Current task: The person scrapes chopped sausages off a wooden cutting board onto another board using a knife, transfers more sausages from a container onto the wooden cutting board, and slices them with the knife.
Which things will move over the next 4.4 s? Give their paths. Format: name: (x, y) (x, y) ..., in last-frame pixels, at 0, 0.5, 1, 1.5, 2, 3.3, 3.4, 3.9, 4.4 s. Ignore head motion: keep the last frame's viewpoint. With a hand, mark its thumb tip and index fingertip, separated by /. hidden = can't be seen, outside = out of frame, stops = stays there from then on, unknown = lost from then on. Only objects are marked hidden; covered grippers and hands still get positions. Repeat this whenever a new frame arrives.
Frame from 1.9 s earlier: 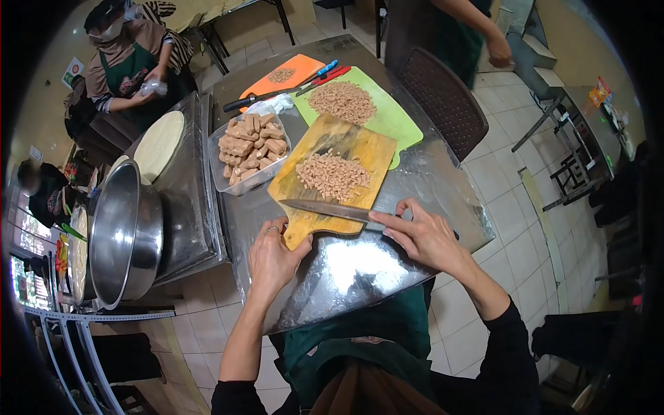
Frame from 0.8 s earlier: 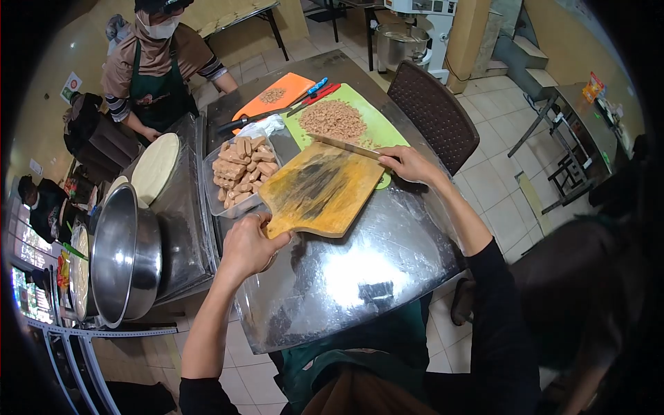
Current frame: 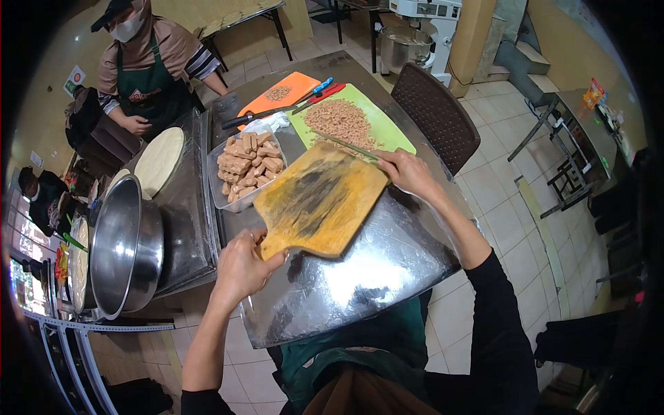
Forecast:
wooden cutting board: (320, 199) (321, 258) stops
large black-handled kitchen knife: (365, 153) (382, 145) (357, 235) stops
left hand: (284, 255)/(260, 235) (276, 316)/(263, 292) (267, 304)/(259, 282) (260, 302)/(239, 284) stops
right hand: (381, 164)/(375, 151) (400, 161)/(396, 147) (381, 254)/(368, 239) (320, 178)/(310, 165) (311, 169)/(306, 164) (311, 173)/(306, 168) (312, 173)/(305, 168) (314, 171)/(311, 168) (325, 142)/(325, 141)

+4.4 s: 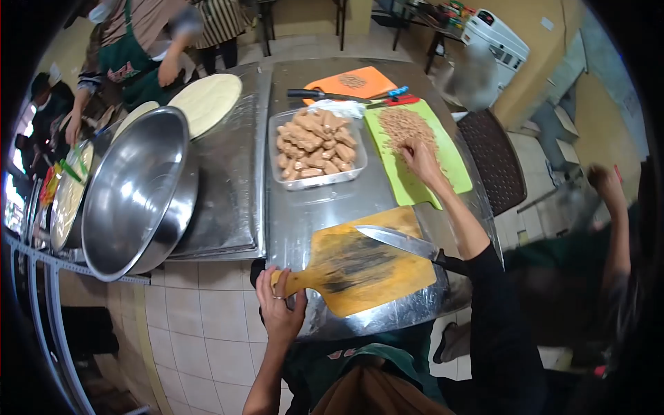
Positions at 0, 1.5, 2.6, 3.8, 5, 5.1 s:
large black-handled kitchen knife: (417, 247) (417, 247) (417, 247) (421, 242) (445, 217) (443, 210)
left hand: (301, 292)/(288, 272) (299, 292)/(286, 272) (311, 169)/(317, 157) (372, 256)/(369, 236) (371, 237)/(365, 228) (365, 260)/(360, 246)
right hand: (404, 151)/(403, 149) (377, 167)/(376, 168) (444, 236)/(443, 225) (441, 269)/(448, 255) (465, 239)/(462, 221) (464, 233)/(461, 217)

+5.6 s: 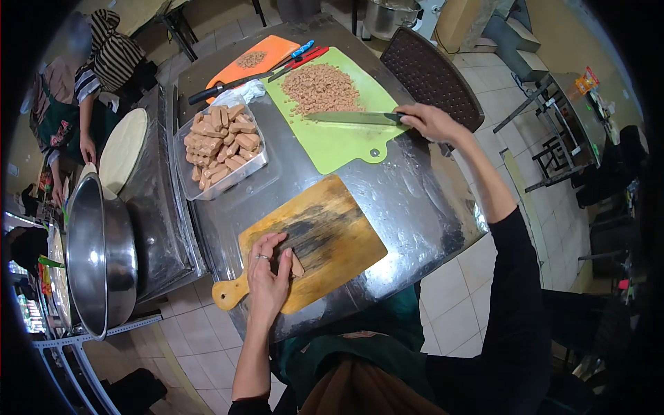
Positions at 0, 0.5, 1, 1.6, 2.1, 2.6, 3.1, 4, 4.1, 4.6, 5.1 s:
large black-handled kitchen knife: (373, 118) (375, 115) (329, 274) (329, 291) (328, 293) (325, 283) (325, 283) (325, 294) (321, 290) (315, 279) (326, 260)
left hand: (287, 251)/(282, 237) (280, 274)/(271, 263) (296, 266)/(286, 254) stops
right hand: (403, 119)/(395, 110) (395, 128)/(392, 129) (368, 308)/(353, 283) (370, 336)/(349, 300) (368, 336)/(345, 293) (364, 320)/(342, 284) (369, 323)/(343, 289) (367, 335)/(339, 291) (364, 330)/(336, 286) (352, 322)/(332, 282) (358, 299)/(342, 267)

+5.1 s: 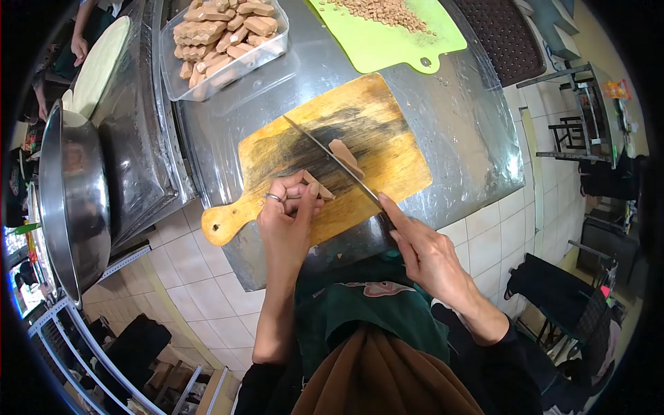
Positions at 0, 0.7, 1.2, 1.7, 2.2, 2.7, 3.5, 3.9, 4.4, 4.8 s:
large black-handled kitchen knife: (358, 183) (348, 214) (342, 216) (338, 209) (324, 193) (334, 197) (406, 173) (422, 157) (390, 160) (392, 187)
short tan sausage: (319, 187) (319, 187) (317, 191) (319, 190) (318, 188) (320, 186) (325, 177) (339, 143) (354, 142) (354, 142)
short tan sausage: hidden hidden hidden hidden hidden hidden hidden hidden outside (206, 17)
left hand: (313, 186)/(307, 177) (309, 188)/(307, 176) (304, 191)/(302, 176) (305, 192)/(302, 180) (306, 190)/(302, 181) (306, 188)/(301, 178) (319, 177)/(309, 168) (344, 140)/(339, 131) outside (231, 5)/(225, 6)
right hand: (396, 238)/(387, 194) (396, 277)/(379, 229) (400, 282)/(372, 230) (389, 276)/(366, 219) (369, 255)/(349, 202) (377, 254)/(362, 208) (435, 209)/(422, 172) (448, 213)/(442, 173) (424, 223)/(419, 181) (421, 240)/(415, 199)

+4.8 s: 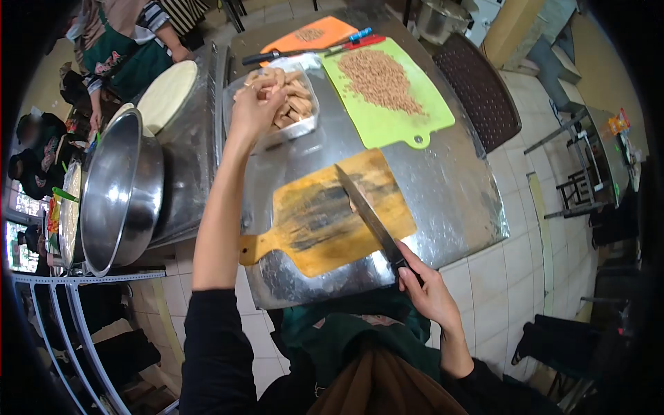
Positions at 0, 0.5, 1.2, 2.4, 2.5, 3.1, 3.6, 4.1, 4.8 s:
large black-handled kitchen knife: (381, 231) (367, 239) (359, 241) (368, 246) (368, 246) (366, 256) (348, 237) (354, 238) (354, 214)
short tan sausage: (265, 93) (331, 224) (333, 225) stops
left hand: (282, 89)/(277, 87) (332, 228)/(317, 216) (330, 224)/(325, 219) (335, 221)/(327, 216) stops
right hand: (402, 273)/(398, 242) (392, 279)/(387, 249) (387, 284)/(381, 249) (399, 294)/(391, 257) (399, 293)/(392, 256) (400, 309)/(388, 261) (380, 288)/(369, 243) (389, 289)/(376, 243) (383, 260)/(377, 225)

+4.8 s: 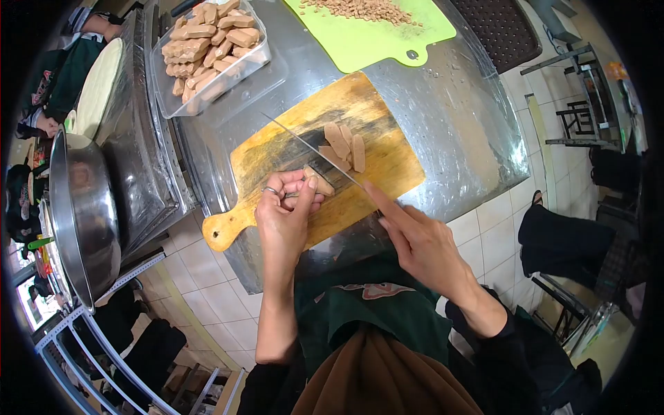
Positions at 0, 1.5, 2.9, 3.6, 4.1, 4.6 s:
large black-handled kitchen knife: (338, 168) (333, 194) (350, 207) (325, 189) (342, 200) (359, 207)
right hand: (387, 226)/(374, 182) (390, 259)/(366, 210) (398, 264)/(382, 221) (377, 246)/(356, 202) (386, 257)/(371, 214) (415, 264)/(392, 227)

